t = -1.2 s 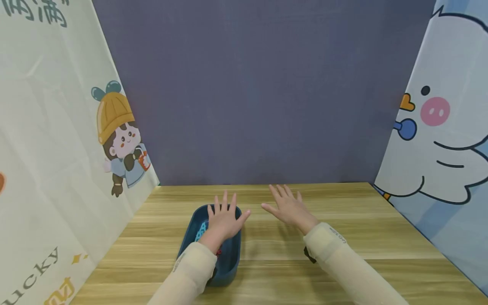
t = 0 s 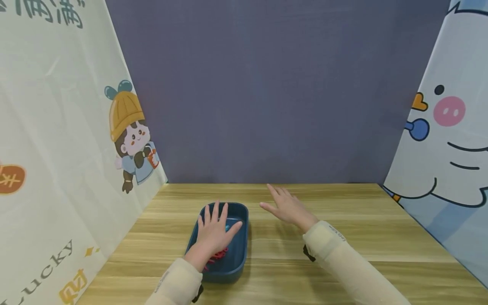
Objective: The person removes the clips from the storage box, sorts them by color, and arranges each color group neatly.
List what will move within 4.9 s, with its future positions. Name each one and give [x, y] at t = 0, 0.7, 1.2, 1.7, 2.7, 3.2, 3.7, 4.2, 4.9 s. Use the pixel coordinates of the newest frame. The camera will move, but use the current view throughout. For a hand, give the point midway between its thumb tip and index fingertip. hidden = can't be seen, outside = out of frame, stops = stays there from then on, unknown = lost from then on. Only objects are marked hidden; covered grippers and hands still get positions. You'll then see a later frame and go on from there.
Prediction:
left hand: [235, 215] [221, 223] [216, 229] [213, 235] [206, 243] [203, 243] [198, 246] stops
right hand: [267, 195] [258, 197] [253, 199] [249, 203] [235, 215] [228, 224] [224, 232] [220, 240] [218, 246]

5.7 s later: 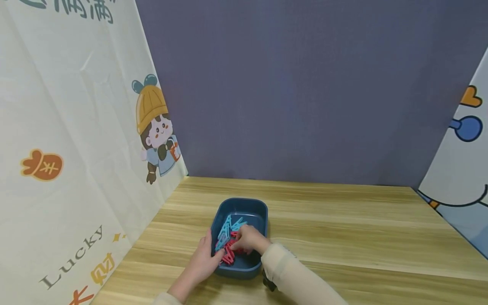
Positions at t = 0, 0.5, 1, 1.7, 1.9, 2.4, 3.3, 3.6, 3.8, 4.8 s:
red clothespin: [233, 241] [232, 241] [233, 232] [239, 225] [241, 222] [247, 218] [260, 216] [263, 215] [265, 215] [276, 220]
right hand: [235, 251] [233, 245] [233, 234] [239, 226] [241, 224] [247, 219] [260, 217] [264, 216] [266, 216] [277, 222]

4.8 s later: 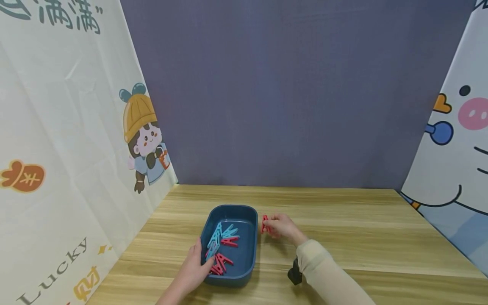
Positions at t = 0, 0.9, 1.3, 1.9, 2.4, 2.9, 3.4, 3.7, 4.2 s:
red clothespin: [265, 225] [267, 233] [267, 235] [268, 238] stops
right hand: [266, 227] [269, 235] [269, 238] [269, 236] [270, 238] [271, 230] [262, 221] [253, 221] [247, 223]

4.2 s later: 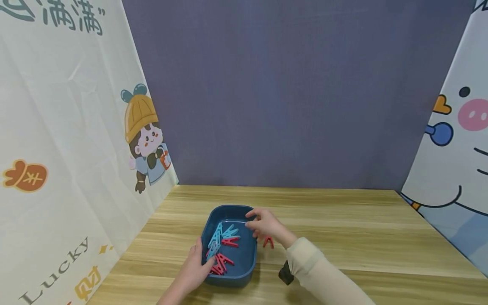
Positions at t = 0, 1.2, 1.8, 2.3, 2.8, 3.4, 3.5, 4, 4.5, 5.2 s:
red clothespin: [224, 261] [224, 261] [224, 261] [224, 261] [224, 261] [224, 261] [221, 260] [218, 264] [218, 264] [226, 245]
right hand: [247, 223] [235, 233] [229, 241] [225, 246] [222, 252] [222, 265] [222, 266] [220, 269] [219, 264] [226, 244]

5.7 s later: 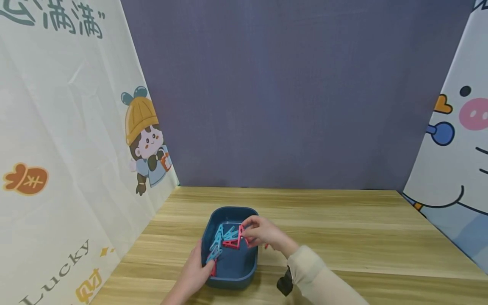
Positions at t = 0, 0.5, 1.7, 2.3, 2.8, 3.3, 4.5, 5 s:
red clothespin: [242, 235] [258, 229] [278, 236] [280, 238] [281, 238] [282, 239] stops
right hand: [243, 232] [259, 227] [280, 233] [281, 234] [283, 236] [283, 238] [284, 240] [286, 234]

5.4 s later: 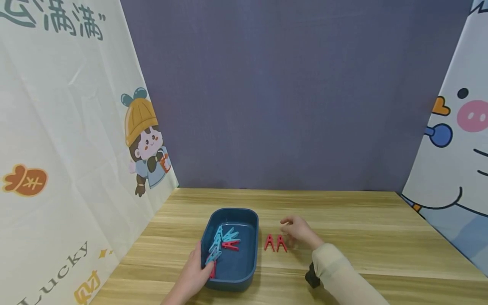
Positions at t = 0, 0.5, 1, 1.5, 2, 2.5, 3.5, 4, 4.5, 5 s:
right hand: [284, 228] [276, 223] [267, 221] [256, 221] [247, 224] [239, 229] [225, 243] [220, 256] [216, 265] [214, 269]

